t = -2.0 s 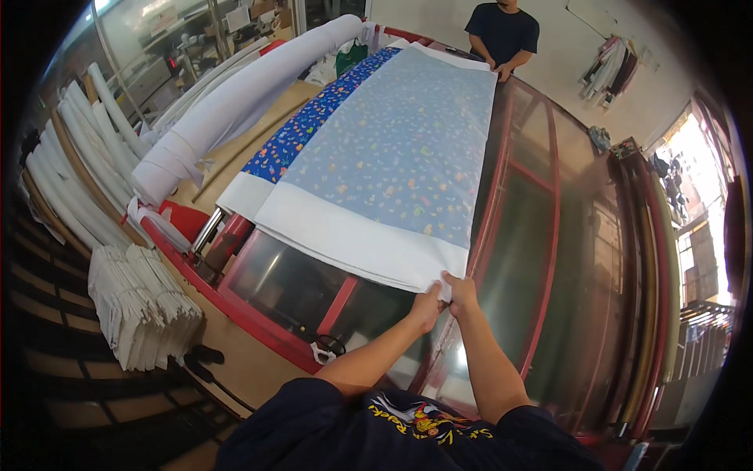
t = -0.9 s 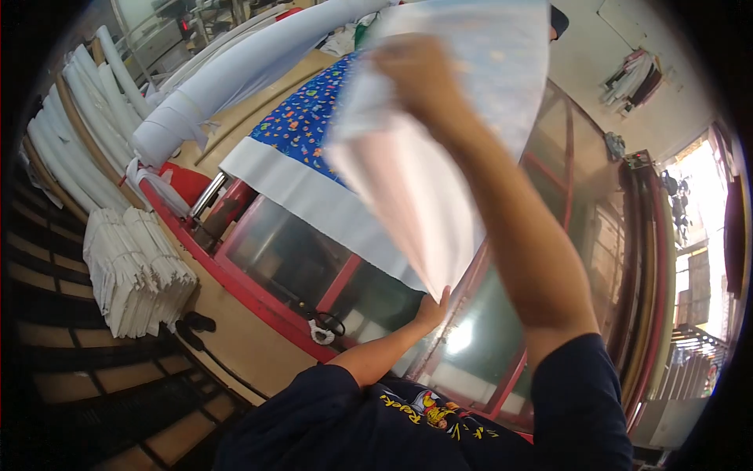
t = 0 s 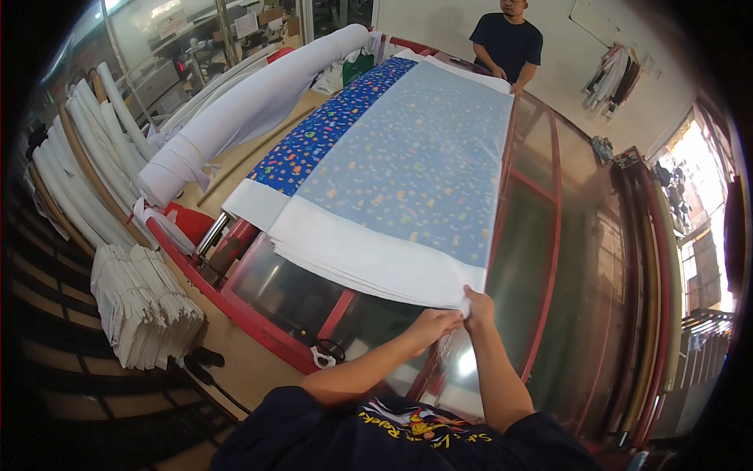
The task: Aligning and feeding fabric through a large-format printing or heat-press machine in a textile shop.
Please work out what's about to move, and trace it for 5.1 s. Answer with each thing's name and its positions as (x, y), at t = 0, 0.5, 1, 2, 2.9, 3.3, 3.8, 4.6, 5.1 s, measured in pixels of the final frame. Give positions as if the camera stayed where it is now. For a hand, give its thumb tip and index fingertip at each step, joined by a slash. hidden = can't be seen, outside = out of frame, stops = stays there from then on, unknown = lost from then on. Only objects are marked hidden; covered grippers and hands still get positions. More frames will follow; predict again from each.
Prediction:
blue patterned fabric with white borders: (394, 167) (455, 194) (414, 163) (423, 181) (371, 181) (393, 179) (447, 196) (368, 172) (388, 178)
left hand: (451, 310)/(454, 311) (442, 339)/(438, 301) (440, 304)/(441, 302) (400, 310)/(389, 266) (431, 308)/(441, 312) (452, 323)/(457, 315) (438, 343)/(431, 299) (437, 313)/(442, 307) (455, 321)/(455, 317)
right hand: (467, 287)/(464, 286) (625, 290)/(622, 286) (249, 180)/(257, 138) (567, 311)/(561, 309) (414, 245)/(435, 215) (476, 292)/(474, 291) (622, 296)/(616, 295) (324, 260)/(317, 220) (470, 291)/(467, 287)

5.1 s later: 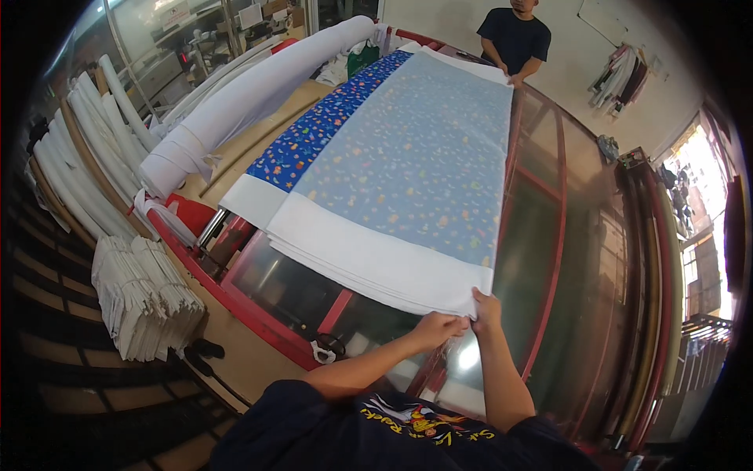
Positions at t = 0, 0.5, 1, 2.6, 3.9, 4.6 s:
blue patterned fabric with white borders: (394, 171) (459, 185) (401, 137) (398, 184) (451, 190) (372, 177)
left hand: (459, 319)/(459, 314) (425, 328)/(429, 295) (449, 312)/(445, 309) (456, 320)/(453, 311) (441, 342)/(434, 299) (434, 309)/(443, 313)
right hand: (475, 288)/(472, 284) (632, 268)/(627, 261) (266, 157)/(271, 114) (325, 122)/(327, 106) (629, 283)/(628, 276) (391, 224)/(409, 185)

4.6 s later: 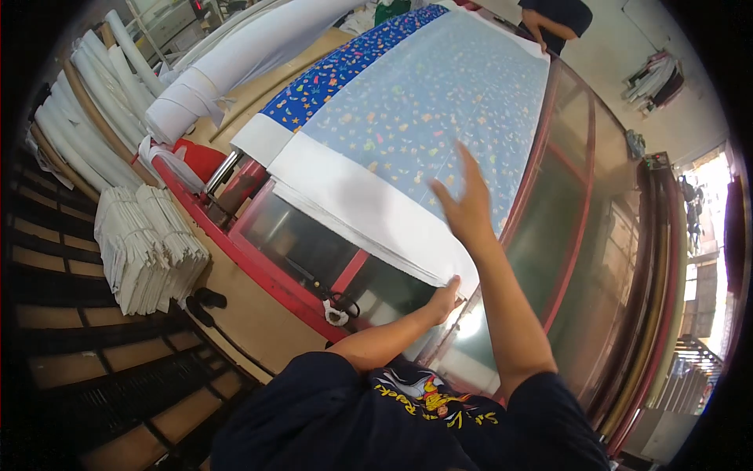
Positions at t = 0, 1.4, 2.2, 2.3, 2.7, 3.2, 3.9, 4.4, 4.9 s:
blue patterned fabric with white borders: (406, 130) (464, 93) (441, 128) (454, 137) (495, 159) (439, 110) (425, 124) (482, 151) (439, 150)
left hand: (455, 277)/(462, 282) (472, 286)/(467, 282) (459, 293)/(464, 278) (419, 257)/(418, 216) (459, 309)/(457, 264) (476, 300)/(473, 289) (473, 280)/(481, 287) (432, 300)/(433, 253) (473, 283)/(467, 283)
right hand: (434, 183)/(460, 143) (344, 80)/(357, 31) (494, 255)/(491, 252) (535, 280)/(531, 276) (644, 308)/(639, 300) (328, 106)/(340, 66) (485, 263)/(481, 262) (620, 307)/(614, 299) (426, 51)/(417, 37)

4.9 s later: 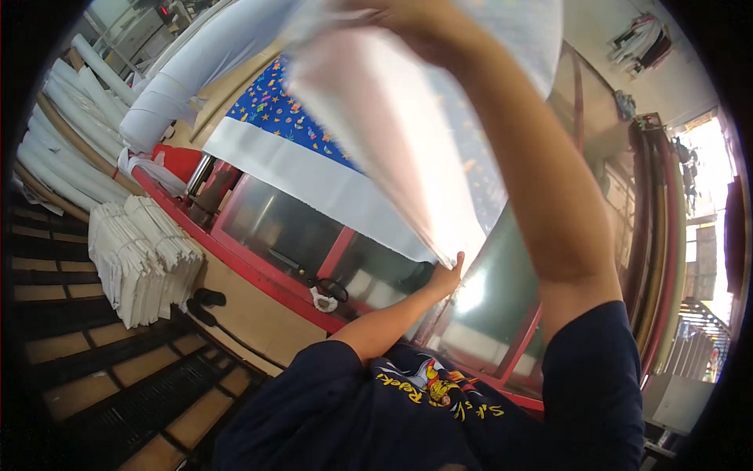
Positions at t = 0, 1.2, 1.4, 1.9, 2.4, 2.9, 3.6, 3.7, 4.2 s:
blue patterned fabric with white borders: (400, 118) (435, 107) (468, 123) (403, 93) (373, 114) (406, 112) (404, 68) (398, 102) (370, 93)
left hand: (459, 254)/(454, 255) (418, 268)/(409, 218) (454, 281)/(448, 242) (466, 272)/(461, 265) (466, 266)/(476, 273) (377, 260)/(366, 213) (468, 273)/(461, 262) (449, 267)/(446, 264) (443, 254)/(451, 257)
right hand: (360, 9)/outside (609, 263)/(603, 265) (667, 221)/(664, 218) (249, 125)/(261, 56) (472, 244)/(472, 242) (557, 264)/(552, 261) (331, 85)/(326, 49) (255, 156)/(248, 98) (462, 237)/(470, 230)

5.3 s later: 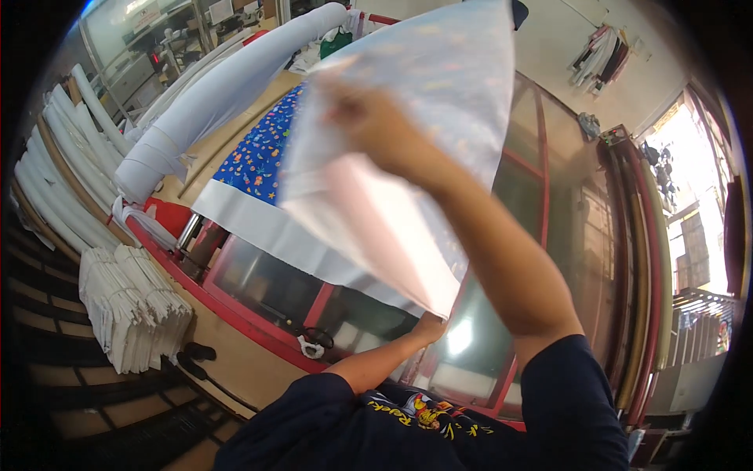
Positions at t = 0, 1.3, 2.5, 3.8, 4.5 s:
blue patterned fabric with white borders: (376, 177) (425, 171) (364, 153) (364, 161) (420, 164)
left hand: (454, 315)/(451, 301) (418, 321)/(409, 278) (443, 305)/(441, 316) (450, 305)/(453, 299) (341, 248)/(330, 236)
right hand: (340, 127)/(331, 89) (597, 290)/(596, 285) (439, 276)/(439, 274) (356, 232)/(360, 186) (495, 303)/(499, 300)

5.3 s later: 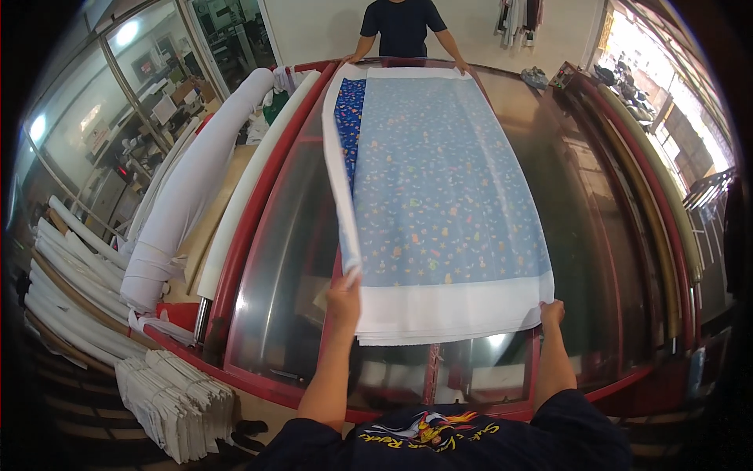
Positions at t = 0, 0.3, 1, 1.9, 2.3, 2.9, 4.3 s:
blue patterned fabric with white borders: (435, 194) (451, 194) (434, 202) (404, 206) (389, 200) stops
left hand: (359, 277)/(356, 268) (412, 305)/(419, 298) (421, 322)/(417, 303) (409, 366)/(405, 349) (338, 451)/(328, 438) (289, 460)/(284, 452) (202, 438)/(202, 434)
right hand: (543, 304)/(550, 303) (542, 303)/(547, 304) (513, 291)/(517, 293) (400, 352)/(396, 333) (428, 361)/(427, 340) (398, 390)/(403, 375) (149, 318)/(145, 306)

